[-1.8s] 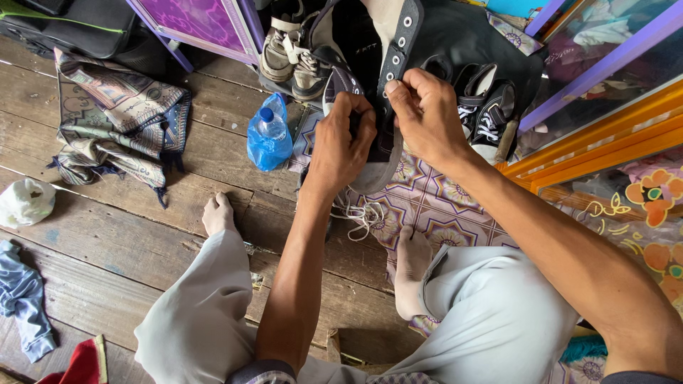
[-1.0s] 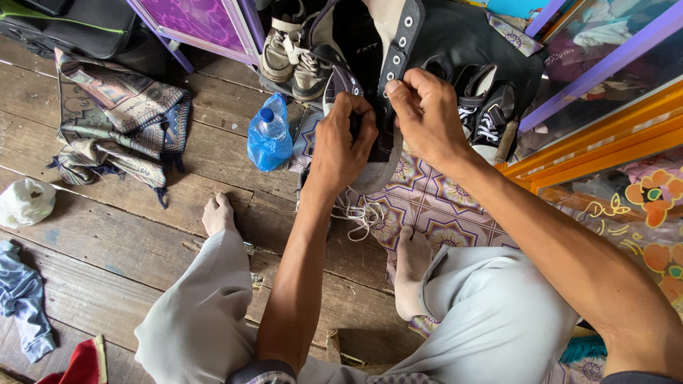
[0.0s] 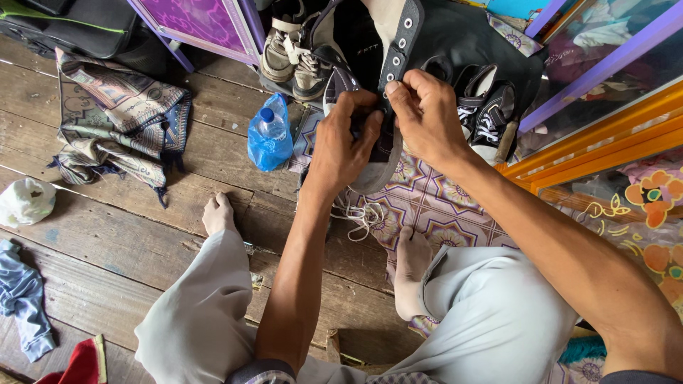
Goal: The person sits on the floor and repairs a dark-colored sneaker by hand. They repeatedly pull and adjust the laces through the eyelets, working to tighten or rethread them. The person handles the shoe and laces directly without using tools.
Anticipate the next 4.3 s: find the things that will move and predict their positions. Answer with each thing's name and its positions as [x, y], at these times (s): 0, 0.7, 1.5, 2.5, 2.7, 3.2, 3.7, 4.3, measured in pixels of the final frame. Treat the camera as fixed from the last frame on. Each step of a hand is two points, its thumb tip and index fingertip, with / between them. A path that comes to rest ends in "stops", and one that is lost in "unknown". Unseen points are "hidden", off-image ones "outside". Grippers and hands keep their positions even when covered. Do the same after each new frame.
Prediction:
dark high-top sneaker: [367, 85] [367, 85] [367, 85] [367, 83] [368, 79] [365, 83] [374, 79] [382, 92]
left hand: [376, 117]/[367, 104] [370, 116]/[364, 106] [372, 114]/[365, 108] [343, 101]/[358, 113] [346, 93]/[343, 88] [344, 105]/[338, 116] [341, 94]/[342, 96] [352, 99]/[351, 95]
right hand: [387, 84]/[399, 107] [387, 83]/[400, 107] [387, 83]/[402, 108] [386, 80]/[407, 105] [392, 78]/[407, 104] [389, 83]/[401, 105] [394, 82]/[410, 88] [367, 122]/[374, 118]

